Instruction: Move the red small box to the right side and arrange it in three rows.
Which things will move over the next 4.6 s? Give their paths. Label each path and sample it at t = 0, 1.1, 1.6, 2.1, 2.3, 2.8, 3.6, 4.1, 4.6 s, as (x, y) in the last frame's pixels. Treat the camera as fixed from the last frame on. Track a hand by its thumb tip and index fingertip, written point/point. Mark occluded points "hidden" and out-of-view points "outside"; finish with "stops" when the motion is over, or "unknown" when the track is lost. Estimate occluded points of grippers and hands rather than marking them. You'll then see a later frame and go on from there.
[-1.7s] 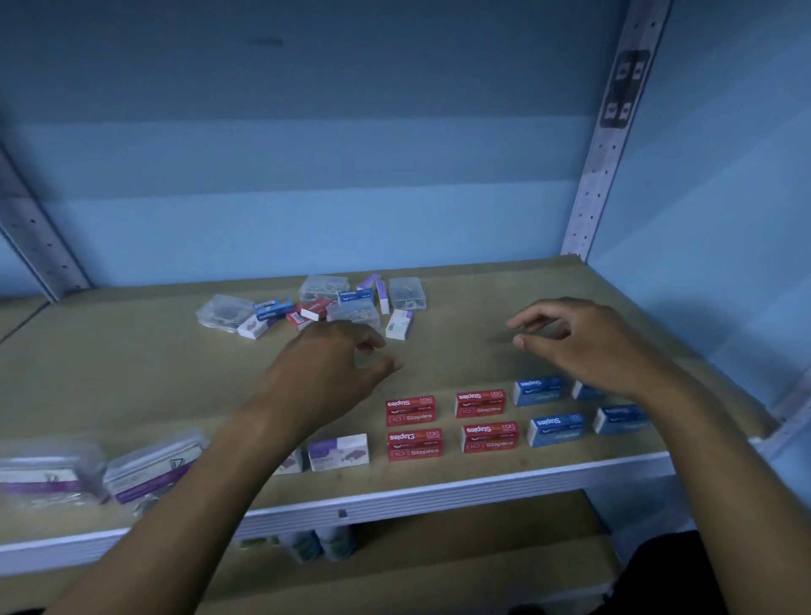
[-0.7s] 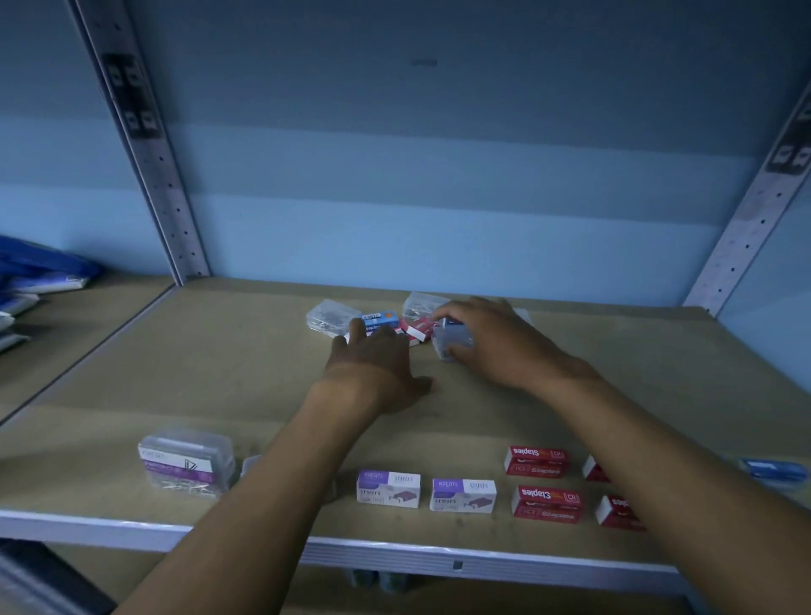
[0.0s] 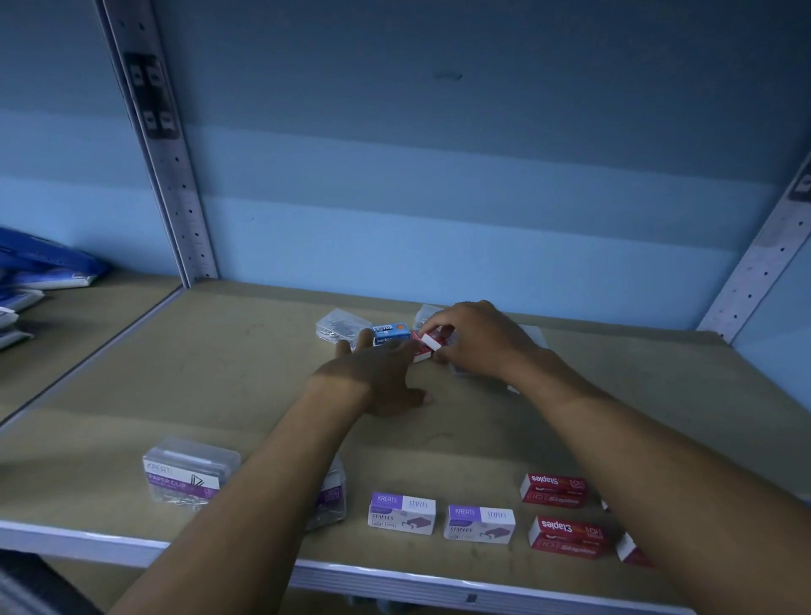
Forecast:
red staples box: (419, 353) (429, 407) (427, 412) (430, 419) (430, 420) (431, 441) (432, 450) (515, 435) (551, 443)
red staples box: (435, 339) (522, 429) (522, 439) (523, 440) (524, 439) (531, 439) (526, 440) (579, 441) (618, 451)
left hand: (430, 390)/(425, 341) (419, 404)/(439, 376) (427, 414)/(421, 389) (435, 427)/(425, 404) (436, 422)/(425, 407) (427, 447)/(430, 425) (427, 447)/(434, 432) (516, 430)/(512, 421) (552, 434)/(549, 425)
right hand: (436, 349)/(420, 336) (520, 429)/(508, 405) (536, 452)/(526, 435) (540, 441)/(520, 420) (540, 441)/(522, 422) (544, 456)/(540, 428) (527, 438)/(502, 395) (592, 442)/(573, 428) (634, 453)/(614, 438)

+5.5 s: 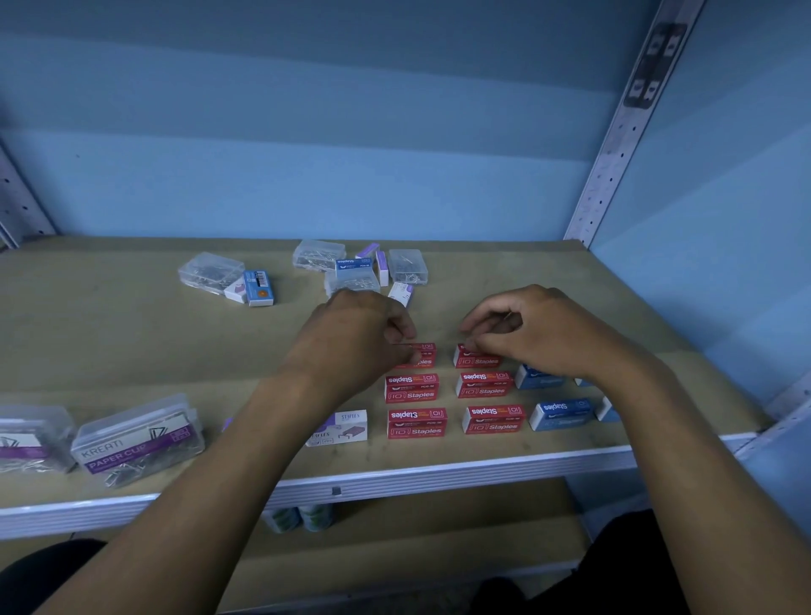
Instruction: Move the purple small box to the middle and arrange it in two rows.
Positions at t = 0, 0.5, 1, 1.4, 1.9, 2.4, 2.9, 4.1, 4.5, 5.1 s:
purple and white staples box: (400, 294) (400, 294) (399, 300) (411, 310) (442, 322) (449, 318) (452, 317) (458, 320) (459, 320) (364, 332)
purple and white staples box: (383, 268) (383, 268) (383, 271) (383, 277) (396, 290) (403, 303) (388, 319) (387, 317) (387, 317) (288, 355)
left hand: (416, 348)/(409, 334) (382, 287)/(377, 265) (390, 287)/(381, 266) (388, 295)/(383, 264) (400, 298)/(401, 278) (416, 314)/(402, 291) (387, 315)/(391, 293) (384, 313)/(372, 305) (395, 307)/(390, 298) (292, 346)/(278, 333)
right hand: (469, 340)/(461, 330) (431, 313)/(421, 298) (411, 301)/(397, 286) (445, 298)/(413, 298) (454, 325)/(444, 313) (468, 306)/(456, 311) (459, 320)/(456, 305) (451, 318)/(440, 265) (460, 319)/(453, 307) (366, 333)/(360, 322)

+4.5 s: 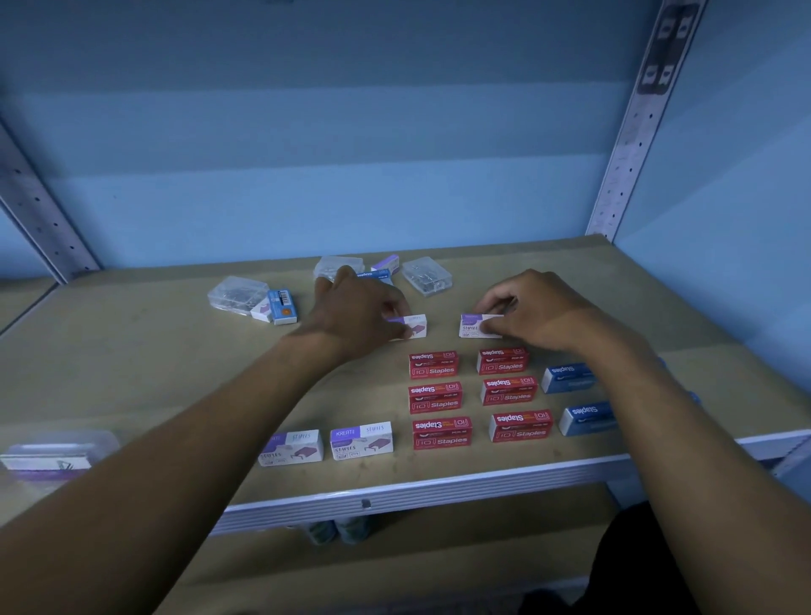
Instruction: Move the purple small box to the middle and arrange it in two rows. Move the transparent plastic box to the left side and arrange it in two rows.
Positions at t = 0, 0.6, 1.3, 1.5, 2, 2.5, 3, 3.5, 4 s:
purple and white staples box: (480, 326) (385, 343) (370, 395) stops
purple and white staples box: (408, 327) (308, 372) (303, 408) stops
clear plastic paper clip box: (380, 295) (380, 295) (380, 295) (380, 295) (380, 295) (380, 295) (380, 295) (377, 322) (374, 331)
clear plastic paper clip box: (427, 275) (427, 275) (427, 275) (427, 275) (427, 275) (427, 275) (426, 276) (434, 307) (438, 315)
left hand: (414, 317)/(409, 308) (316, 362)/(301, 350) (311, 400)/(304, 381) (312, 400)/(307, 380) (319, 386)/(303, 372) (384, 330)/(364, 293) (397, 325)/(369, 295) (380, 345)/(360, 316) (348, 348)/(356, 316)
right hand: (481, 325)/(473, 313) (386, 345)/(379, 335) (358, 392)/(361, 378) (359, 395)/(358, 380) (368, 365)/(364, 359) (417, 307)/(423, 284) (422, 297)/(430, 269) (434, 327)/(443, 311) (441, 334)/(449, 313)

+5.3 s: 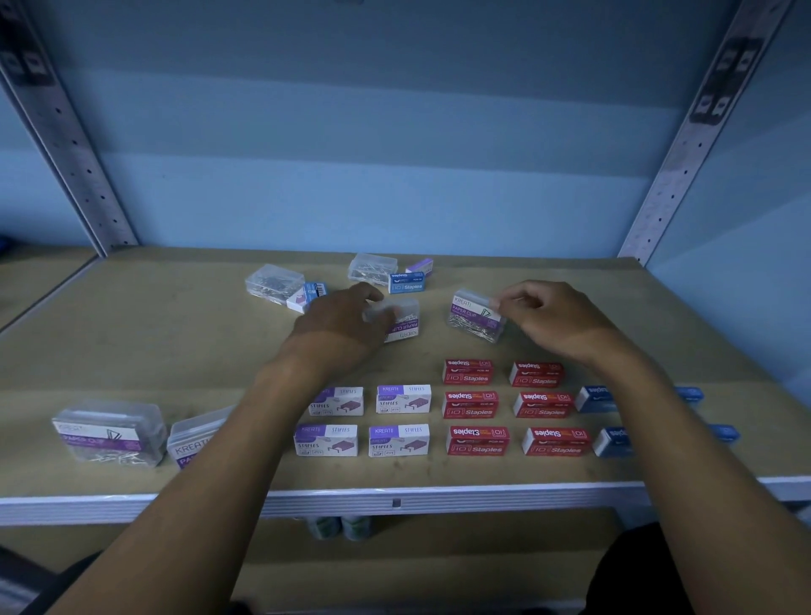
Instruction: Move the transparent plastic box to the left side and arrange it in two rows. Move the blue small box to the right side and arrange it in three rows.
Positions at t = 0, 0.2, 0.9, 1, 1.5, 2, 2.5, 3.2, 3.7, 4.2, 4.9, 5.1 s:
clear plastic paper clip box: (397, 321) (394, 316) (402, 321) (398, 321) (367, 335) (263, 326) (150, 356) (163, 372) stops
clear plastic paper clip box: (478, 316) (477, 314) (477, 316) (477, 315) (478, 315) (403, 303) (248, 362) (250, 375) stops
clear plastic paper clip box: (196, 437) (196, 437) (196, 437) (196, 437) (196, 437) (196, 437) (196, 437) (196, 437) (206, 450) (210, 441) (228, 436) (228, 436)
clear plastic paper clip box: (109, 434) (109, 434) (109, 434) (109, 434) (109, 434) (109, 434) (109, 434) (109, 434) (86, 447) (72, 451) (106, 444) (106, 444)
left hand: (395, 307)/(384, 300) (411, 337)/(388, 293) (417, 310)/(404, 283) (412, 312)/(400, 286) (373, 330)/(363, 313) (262, 330)/(268, 302) (140, 362)/(157, 332) (155, 378)/(176, 346) (93, 422)/(123, 384) (90, 426)/(112, 392) (309, 320)/(307, 279) (328, 319)/(330, 271)
right hand: (495, 297)/(493, 301) (476, 326)/(486, 302) (483, 321)/(483, 305) (481, 320)/(484, 305) (481, 317)/(484, 306) (413, 307)/(413, 289) (261, 366)/(260, 338) (259, 384)/(262, 353) (190, 448)/(205, 387) (178, 447)/(222, 401) (420, 295)/(402, 277) (420, 290)/(401, 268)

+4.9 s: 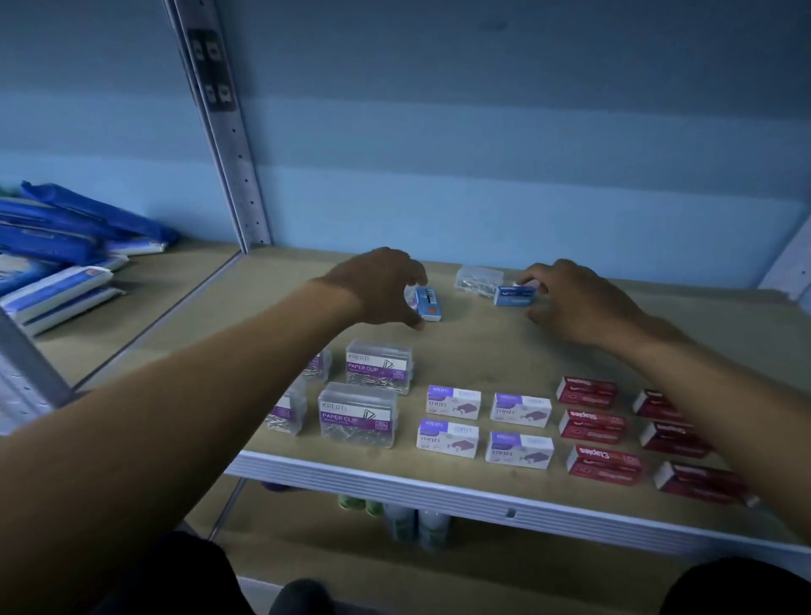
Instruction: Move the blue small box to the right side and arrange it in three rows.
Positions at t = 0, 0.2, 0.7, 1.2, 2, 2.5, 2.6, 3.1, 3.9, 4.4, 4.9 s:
blue staples box: (427, 303) (433, 303) (436, 308) (465, 333) (474, 345) (481, 344) (481, 343) (506, 345) (740, 383) (766, 399) (754, 409)
blue staples box: (514, 295) (514, 295) (512, 300) (527, 319) (538, 356) (536, 354) (534, 355) (552, 350) (805, 399) outside outside
left hand: (425, 322)/(424, 284) (440, 324)/(443, 278) (434, 324)/(444, 302) (467, 349)/(485, 325) (471, 343)/(480, 311) (491, 340)/(473, 323) (491, 342)/(474, 327) (506, 335)/(501, 330) (741, 370)/(725, 356) (772, 387)/(752, 372) (760, 401)/(739, 382)
right hand: (533, 309)/(514, 289) (532, 304)/(511, 281) (517, 302)/(511, 298) (531, 319)/(531, 314) (549, 338)/(545, 330) (549, 345)/(546, 335) (542, 350)/(539, 340) (562, 342)/(553, 334) outside/(807, 384) outside outside/(809, 402)

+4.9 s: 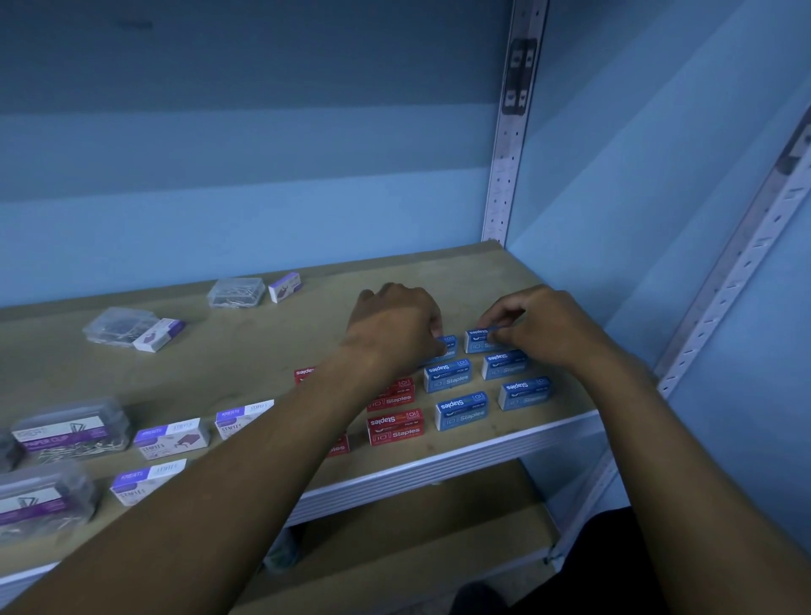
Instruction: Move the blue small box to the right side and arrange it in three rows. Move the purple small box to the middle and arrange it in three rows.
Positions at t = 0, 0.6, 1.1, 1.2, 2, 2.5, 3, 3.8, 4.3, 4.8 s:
blue staples box: (484, 340) (474, 340) (465, 339) stops
purple and white staples box: (158, 335) (158, 335) (165, 332) (166, 331) (177, 326) (179, 347) (198, 354) (194, 377) (191, 385) (188, 401)
purple and white staples box: (284, 287) (284, 287) (284, 287) (284, 287) (280, 289) (266, 292) (265, 324) (273, 357) (252, 372) (254, 385)
left hand: (448, 339)/(435, 328) (286, 316)/(270, 296) (209, 344)/(195, 324) (207, 343)/(196, 324) (174, 341)/(162, 334) (180, 347)/(155, 353) (196, 348)/(193, 336) (187, 380)/(182, 369) (188, 387)/(180, 375) (188, 403)/(180, 392)
right hand: (492, 340)/(481, 328) (429, 302)/(412, 293) (337, 309)/(319, 304) (319, 310)/(301, 303) (300, 280)/(279, 282) (267, 291)/(272, 285) (264, 323)/(250, 312) (276, 360)/(273, 349) (253, 372)/(253, 361) (255, 384)/(253, 375)

